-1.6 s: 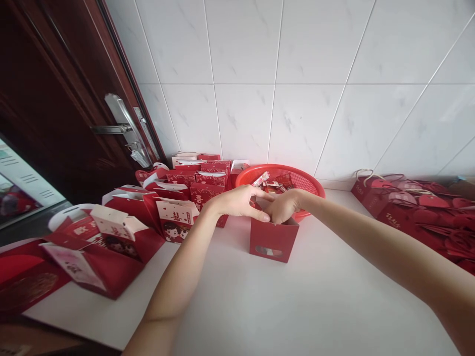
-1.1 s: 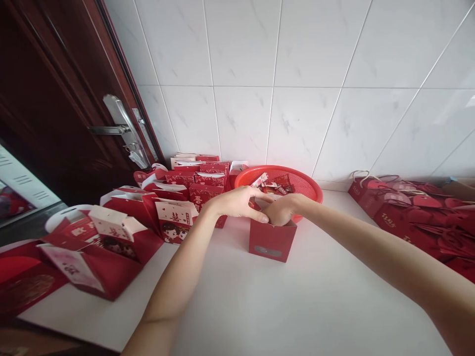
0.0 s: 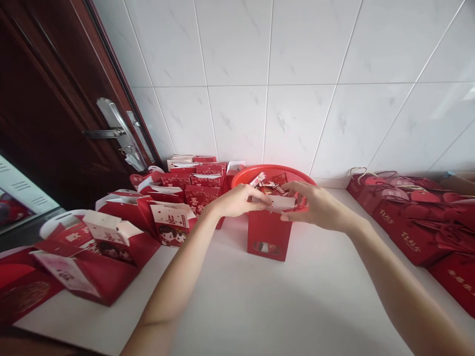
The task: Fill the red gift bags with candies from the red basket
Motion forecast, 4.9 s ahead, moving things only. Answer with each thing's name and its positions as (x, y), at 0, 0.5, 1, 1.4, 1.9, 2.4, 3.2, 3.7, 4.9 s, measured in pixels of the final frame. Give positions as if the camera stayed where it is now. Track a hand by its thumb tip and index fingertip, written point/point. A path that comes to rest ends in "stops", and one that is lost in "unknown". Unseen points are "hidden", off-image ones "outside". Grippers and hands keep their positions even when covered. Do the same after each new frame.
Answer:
red gift bag with window: (269, 233) (272, 230) (275, 231) (287, 231) (292, 235) (296, 239) (346, 202) outside hidden
left hand: (269, 208)/(273, 208) (263, 212)/(274, 207) (266, 208)/(275, 202) (274, 199)/(278, 177) (274, 201)/(281, 195) (277, 213)/(283, 203) (300, 207)/(302, 195) (298, 215)/(298, 217) (214, 194)/(226, 191)
right hand: (281, 215)/(277, 193) (281, 212)/(278, 204) (284, 205)/(288, 205) (299, 193)/(300, 196) (304, 198)/(298, 199) (302, 201)/(300, 206) (382, 174)/(375, 181) outside (272, 301)/(260, 310)

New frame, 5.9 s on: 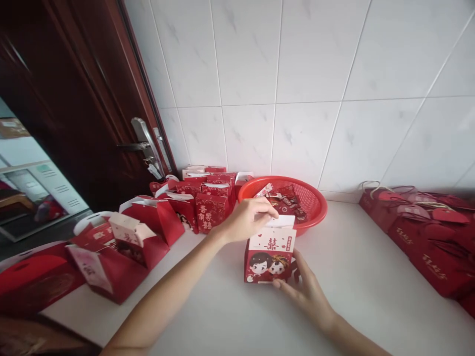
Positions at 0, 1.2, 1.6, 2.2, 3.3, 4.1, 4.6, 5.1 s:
left hand: (271, 214)/(277, 221) (270, 216)/(275, 218) (272, 216)/(276, 218) (266, 192)/(266, 193) (275, 199)/(274, 197) (261, 186)/(261, 186) (262, 189)/(262, 189) (262, 189)/(262, 191)

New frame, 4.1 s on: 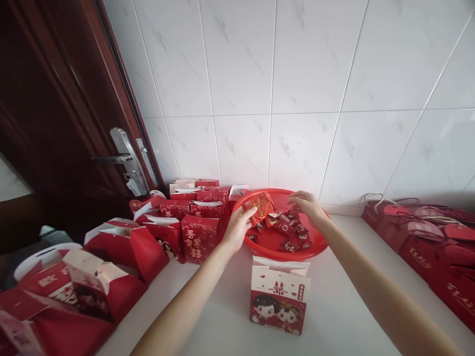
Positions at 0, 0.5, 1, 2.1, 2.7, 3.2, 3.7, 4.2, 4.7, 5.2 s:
red and gold snack packet: hidden hidden hidden (281, 205) (275, 211) (285, 202) (294, 240) stops
left hand: (260, 207)/(259, 204) (261, 210)/(260, 209) (261, 210)/(261, 211) (259, 210)/(258, 202) (266, 211)/(267, 215) (257, 214)/(257, 200) (254, 212)/(253, 198) (252, 213)/(252, 198) (254, 215)/(252, 197) (254, 214)/(257, 198)
right hand: (288, 200)/(289, 200) (273, 227)/(268, 223) unknown

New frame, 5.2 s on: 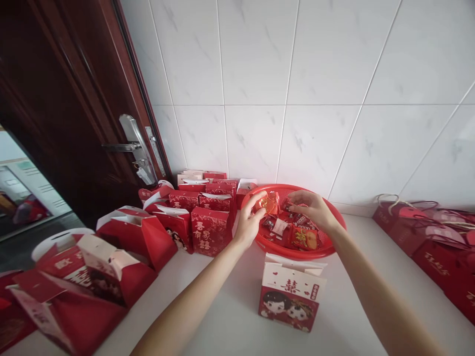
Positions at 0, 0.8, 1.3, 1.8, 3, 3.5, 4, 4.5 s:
orange-red snack packet: (267, 203) (271, 210) (274, 211) (274, 210) (273, 211) (275, 214) (274, 213) (283, 216)
left hand: (264, 210)/(267, 193) (278, 212)/(278, 209) (274, 213)/(275, 212) (274, 214)/(276, 213) (276, 215)/(277, 216) (279, 216)/(277, 218) (275, 211)/(272, 215) (283, 215)/(281, 219)
right hand: (287, 208)/(287, 202) (287, 214)/(287, 210) (312, 198)/(311, 200) (306, 223)/(296, 219) (293, 212)/(293, 202) (297, 207)/(293, 204) (298, 203)/(296, 206) (287, 220)/(286, 208)

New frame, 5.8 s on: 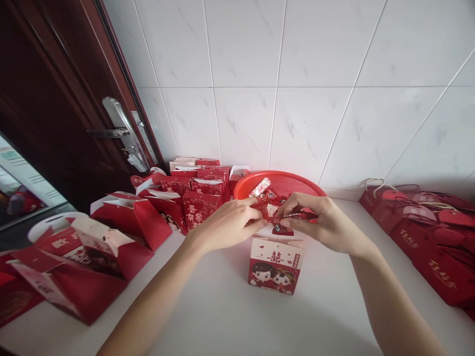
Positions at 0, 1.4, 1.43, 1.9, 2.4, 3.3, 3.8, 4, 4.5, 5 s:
cartoon couple gift bag: (275, 263) (277, 269) (277, 271) (279, 275) (280, 273) (281, 276) (281, 276) (281, 276) (280, 268) (282, 264)
orange-red snack packet: (297, 215) (299, 227) (300, 227) (307, 219) (303, 220) (290, 218) (288, 202) (321, 174) (322, 173) (307, 237)
small dark red candy: (281, 229) (283, 242) (284, 243) hidden hidden hidden hidden hidden hidden hidden
left hand: (267, 219)/(256, 235) (272, 248)/(267, 239) (272, 249)/(266, 240) (270, 249)/(262, 254) (268, 248)/(261, 255) (270, 231)/(281, 220) (274, 217)/(283, 185) (272, 238)/(275, 246) (268, 241)/(279, 247) (271, 284)/(301, 247)
right hand: (282, 220)/(284, 222) (283, 230)/(293, 235) (283, 231)/(292, 236) (282, 227)/(293, 231) (293, 217)/(295, 218) (281, 228)/(281, 231) (291, 204)/(292, 203) (324, 180)/(332, 182) (325, 179)/(329, 165) (316, 236)/(316, 230)

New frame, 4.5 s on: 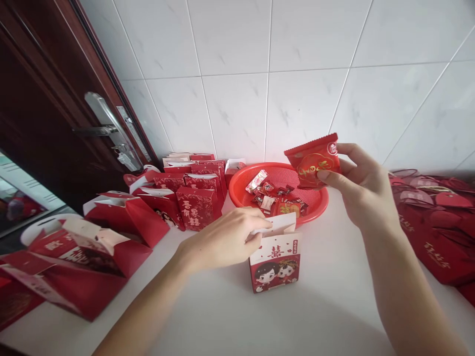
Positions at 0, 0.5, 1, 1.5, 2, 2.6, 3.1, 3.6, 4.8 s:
cartoon couple gift bag: (274, 259) (276, 255) (273, 246) (272, 248) (269, 248) (268, 246) (273, 250) (272, 259) (283, 217)
orange-red snack packet: (314, 162) (299, 228) (284, 223) (274, 227) (269, 233) hidden hidden hidden hidden
left hand: (262, 233)/(273, 238) (266, 276)/(295, 237) (263, 268)/(283, 219) (261, 267)/(281, 217) (263, 264)/(280, 221) (260, 263)/(285, 220) (260, 261)/(289, 235) (259, 211)/(266, 213) (243, 179)/(249, 168)
right hand: (316, 168)/(321, 153) (308, 227)/(307, 220) (291, 221)/(284, 222) (292, 220)/(281, 229) (281, 220)/(271, 227) (279, 243)/(266, 260) (297, 251)/(282, 220) (288, 232)/(271, 187) (300, 188)/(303, 202)

